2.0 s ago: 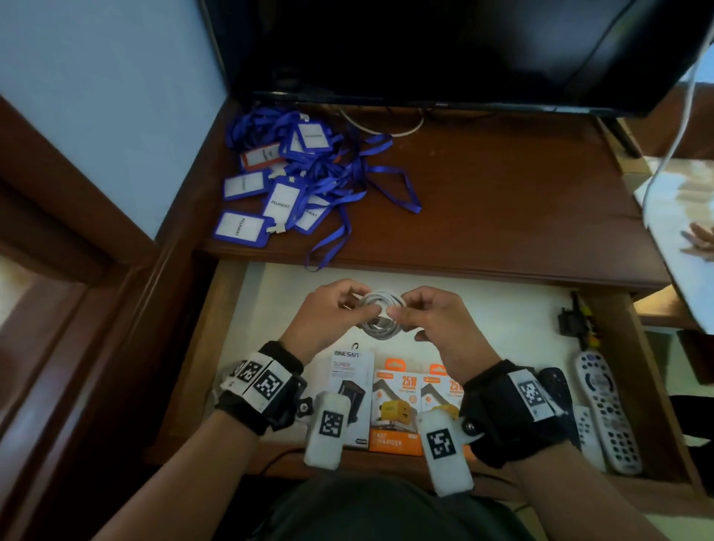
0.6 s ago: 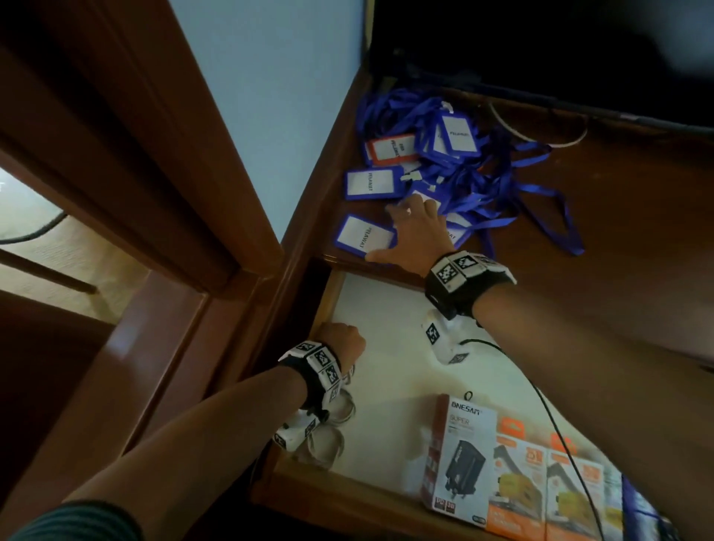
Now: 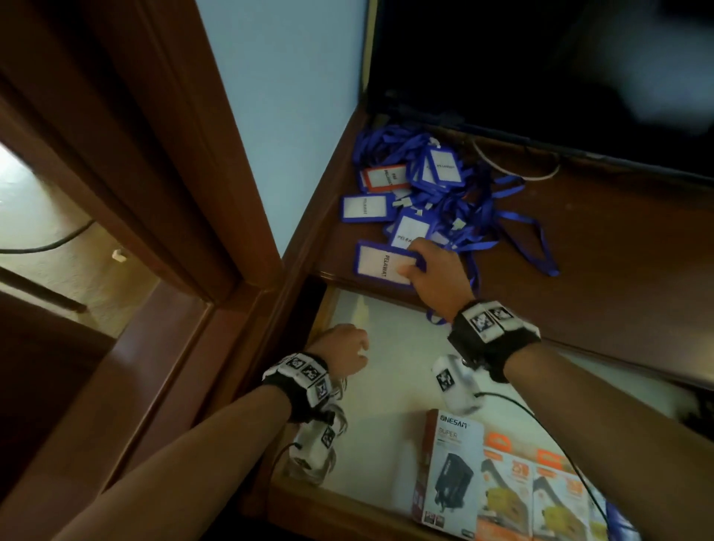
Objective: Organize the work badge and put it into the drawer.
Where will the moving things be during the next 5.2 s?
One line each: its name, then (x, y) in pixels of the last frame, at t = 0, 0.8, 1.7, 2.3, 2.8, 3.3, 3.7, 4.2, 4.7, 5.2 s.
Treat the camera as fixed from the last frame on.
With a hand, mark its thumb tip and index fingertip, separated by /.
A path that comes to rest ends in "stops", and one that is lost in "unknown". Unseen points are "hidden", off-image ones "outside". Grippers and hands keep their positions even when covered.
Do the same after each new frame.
blue work badge with lanyard: (385, 264) outside (689, 437) (602, 401) (659, 405) (615, 495) (621, 447) (635, 412) (595, 378) (581, 363)
left hand: (365, 357)/(366, 347) (567, 321)/(552, 318) outside/(695, 375) (643, 408)/(630, 402) (674, 403)/(666, 392) (637, 503)/(627, 466) (639, 461)/(613, 446) (637, 426)/(633, 432) (586, 395)/(576, 401) (560, 373)/(558, 382)
right hand: (402, 266)/(407, 256) outside outside (706, 427)/(691, 441) (699, 412)/(684, 415) (631, 493)/(650, 511) (673, 444)/(659, 463) (682, 407)/(661, 416) (709, 440)/outside (678, 452)/(706, 500)

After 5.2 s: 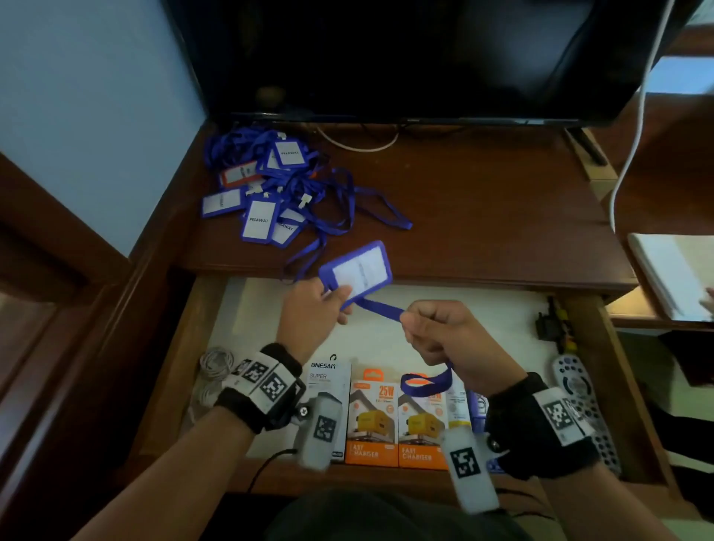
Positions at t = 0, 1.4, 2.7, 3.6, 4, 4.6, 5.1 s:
blue work badge with lanyard: (357, 273) (370, 286) (371, 271) (217, 306) (226, 376) (252, 408) (254, 409)
left hand: (345, 286)/(347, 294) (356, 294)/(358, 303) (358, 288)/(371, 291) (234, 323)/(236, 319) (247, 379)/(234, 374) (273, 405)/(267, 399) (278, 394)/(279, 367)
right hand: (400, 313)/(416, 340) (378, 332)/(391, 358) (374, 297)/(365, 306) (291, 305)/(281, 310) (279, 231)/(278, 231) (261, 243)/(282, 202) (245, 226)/(287, 206)

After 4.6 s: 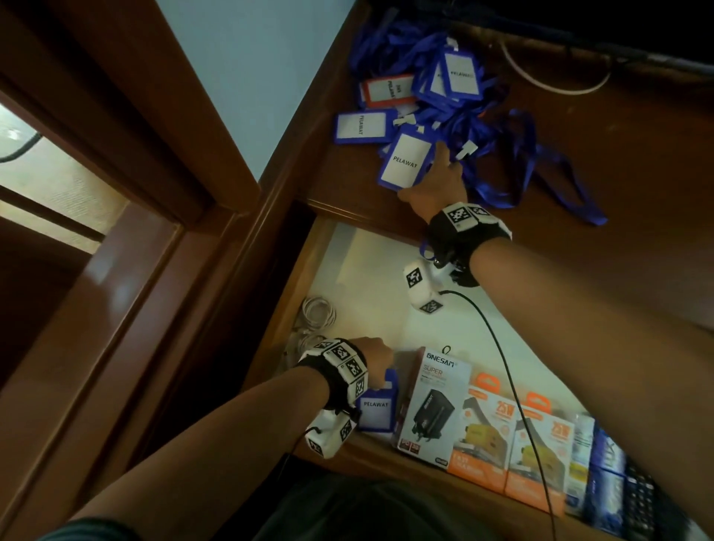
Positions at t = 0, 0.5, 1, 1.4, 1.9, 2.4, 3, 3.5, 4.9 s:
blue work badge with lanyard: (377, 404) (376, 402) (378, 408) (386, 418) (444, 487) stops
blue work badge with lanyard: (406, 161) (407, 154) (437, 166) (515, 185) (643, 343) outside (636, 379) (572, 404) (607, 422)
left hand: (379, 387)/(371, 376) (383, 373)/(385, 341) (387, 382)/(379, 353) (399, 391)/(386, 358) (541, 313)/(542, 238) (518, 210)/(524, 229) (528, 336)/(526, 329) (587, 370)/(584, 347) (594, 407)/(578, 385)
right hand: (403, 197)/(441, 148) (389, 170)/(441, 152) (444, 180)/(454, 170) (524, 209)/(529, 191) (698, 322)/(711, 343) outside (642, 396)/(640, 381) (636, 362)/(613, 355) (622, 403)/(622, 427)

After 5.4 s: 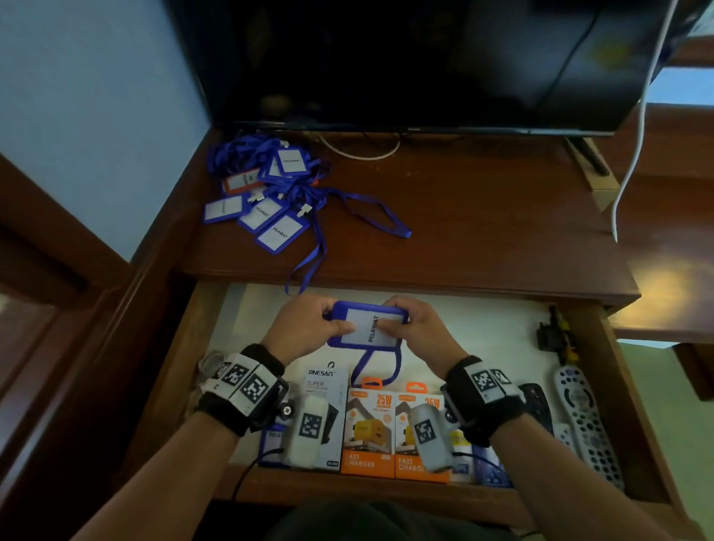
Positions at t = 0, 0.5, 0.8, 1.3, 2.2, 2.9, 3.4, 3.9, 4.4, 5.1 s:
blue work badge with lanyard: (368, 326) (340, 284) (366, 305) (392, 378) (376, 299) (393, 402) (325, 329) (206, 325) (194, 368) (220, 412)
left hand: (354, 324)/(351, 321) (323, 291)/(319, 293) (350, 312)/(346, 317) (372, 358)/(371, 358) (351, 298)/(357, 293) (370, 366)/(373, 368) (318, 315)/(327, 310) (236, 314)/(236, 317) (221, 354)/(220, 348) (250, 397)/(249, 397)
right hand: (378, 321)/(380, 319) (376, 315)/(383, 320) (362, 336)/(366, 348) (384, 336)/(395, 341) (368, 335)/(377, 358) (385, 314)/(398, 338) (330, 303)/(333, 314) (255, 291)/(264, 311) (273, 305)/(273, 310) (258, 262)/(272, 222)

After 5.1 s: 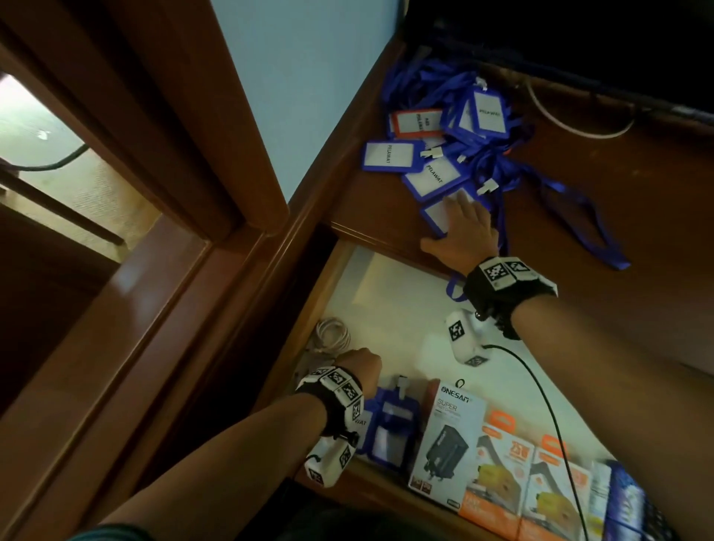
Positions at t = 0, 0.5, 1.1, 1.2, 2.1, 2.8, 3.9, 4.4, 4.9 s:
blue work badge with lanyard: (363, 422) (374, 426) (396, 448) (397, 450) (402, 452) outside stops
blue work badge with lanyard: (448, 212) (475, 231) (485, 254) (487, 256) (633, 326) outside outside (684, 465) outside
left hand: (367, 386)/(363, 382) (380, 389)/(387, 371) (403, 416)/(403, 378) (404, 413)/(402, 377) (395, 425)/(394, 405) (589, 436)/(584, 433) outside/(702, 430) outside outside
right hand: (421, 242)/(449, 194) (448, 285)/(468, 217) (476, 287)/(476, 237) (482, 287)/(479, 239) (670, 331)/(664, 310) outside outside outside outside

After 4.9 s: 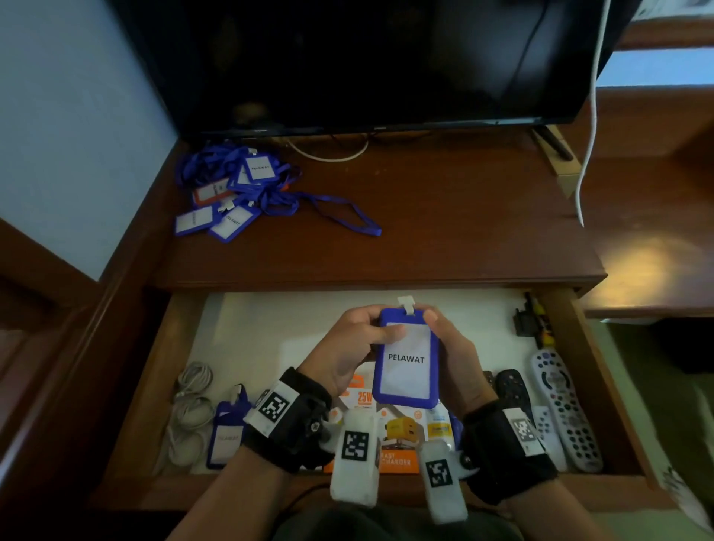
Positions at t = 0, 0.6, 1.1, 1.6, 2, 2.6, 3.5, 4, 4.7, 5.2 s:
blue work badge with lanyard: (407, 358) (361, 304) (377, 318) (381, 325) (380, 329) (368, 300) (406, 381) (371, 283) (384, 376) (391, 390)
left hand: (402, 325)/(405, 314) (341, 292)/(344, 279) (340, 288)/(360, 295) (346, 318)/(349, 309) (355, 332)/(358, 336) (341, 306)/(348, 310) (371, 361)/(375, 368) (338, 291)/(350, 294) (360, 366)/(355, 379) (370, 371)/(362, 384)
right hand: (426, 315)/(402, 310) (393, 324)/(383, 329) (411, 323)/(403, 324) (410, 322)/(402, 325) (407, 316)/(397, 321) (379, 328)/(378, 348) (403, 342)/(414, 357) (370, 334)/(385, 353) (371, 351)/(378, 369) (387, 350)/(401, 368)

